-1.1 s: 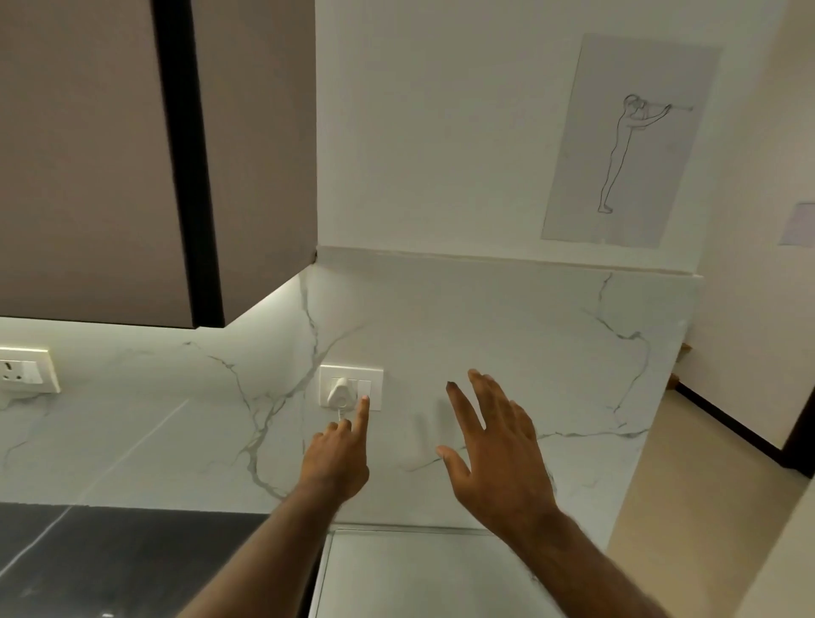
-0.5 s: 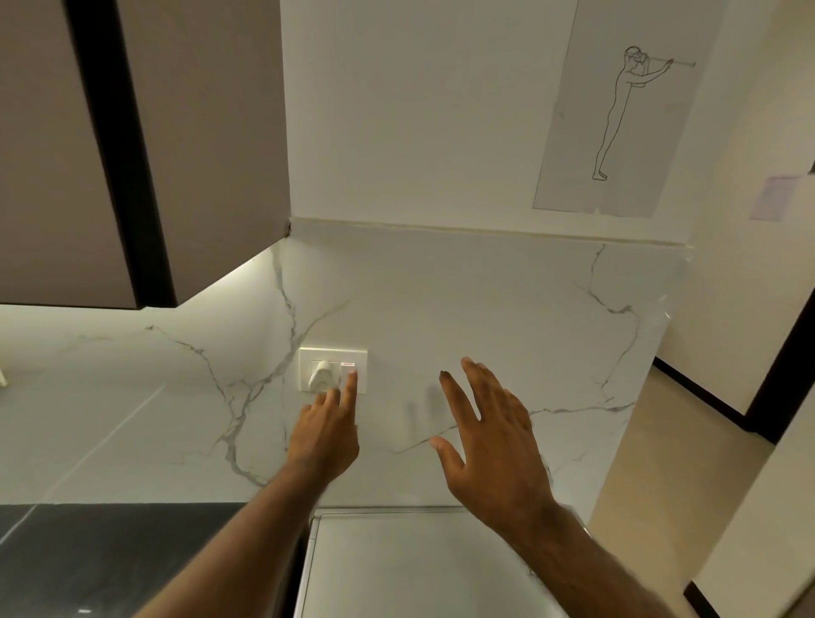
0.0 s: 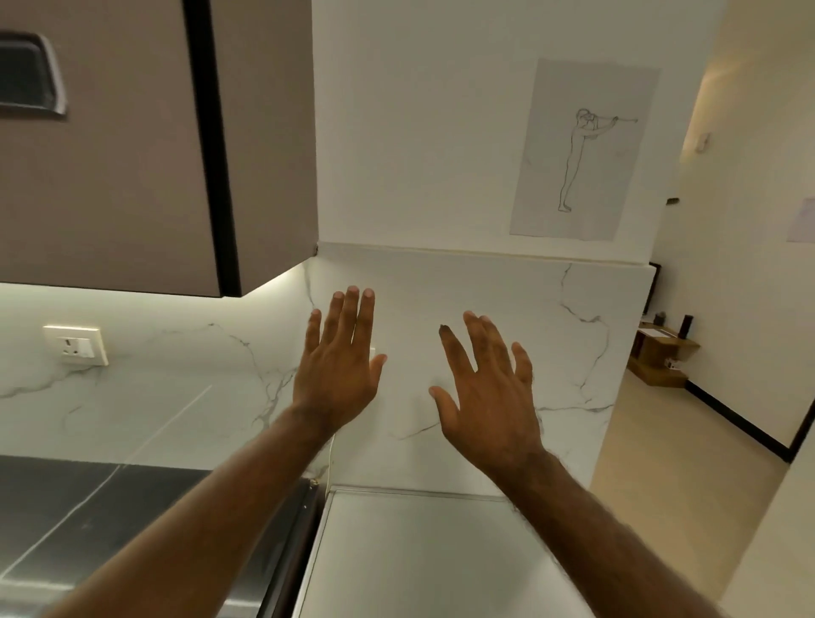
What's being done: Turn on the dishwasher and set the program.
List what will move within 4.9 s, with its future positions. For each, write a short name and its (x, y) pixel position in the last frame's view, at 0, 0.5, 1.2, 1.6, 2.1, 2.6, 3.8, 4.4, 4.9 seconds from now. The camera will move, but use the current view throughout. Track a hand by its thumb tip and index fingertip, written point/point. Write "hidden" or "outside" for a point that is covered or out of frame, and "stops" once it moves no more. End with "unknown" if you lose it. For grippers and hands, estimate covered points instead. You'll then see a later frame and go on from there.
left hand: (386, 354)/(362, 293) (393, 393)/(360, 302) outside outside outside outside outside outside outside
right hand: (435, 384)/(458, 324) (498, 427)/(550, 336) outside outside outside outside outside outside outside

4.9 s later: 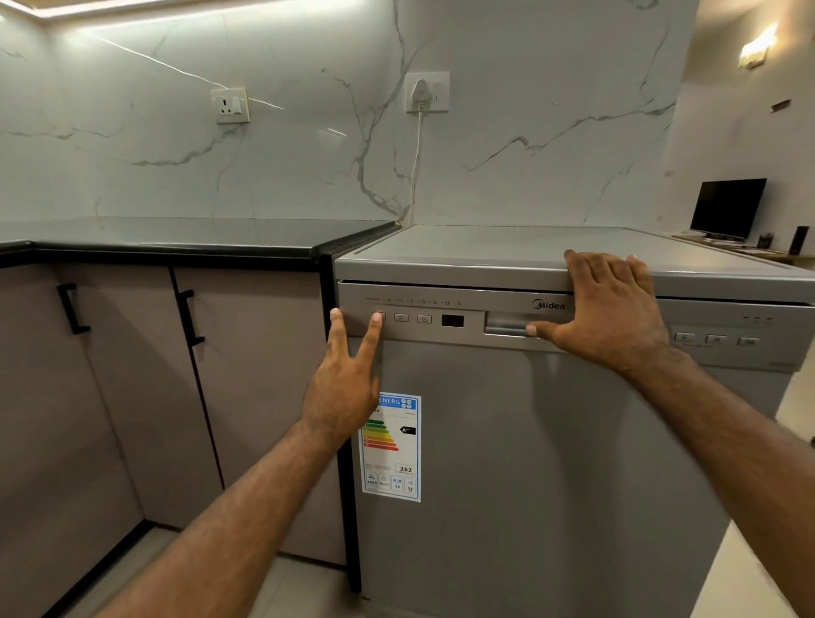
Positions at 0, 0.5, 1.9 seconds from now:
left hand: (379, 376)/(377, 312) (386, 390)/(377, 314) (426, 399)/(446, 329)
right hand: (528, 324)/(570, 250) (541, 340)/(568, 250) (545, 346)/(568, 251)

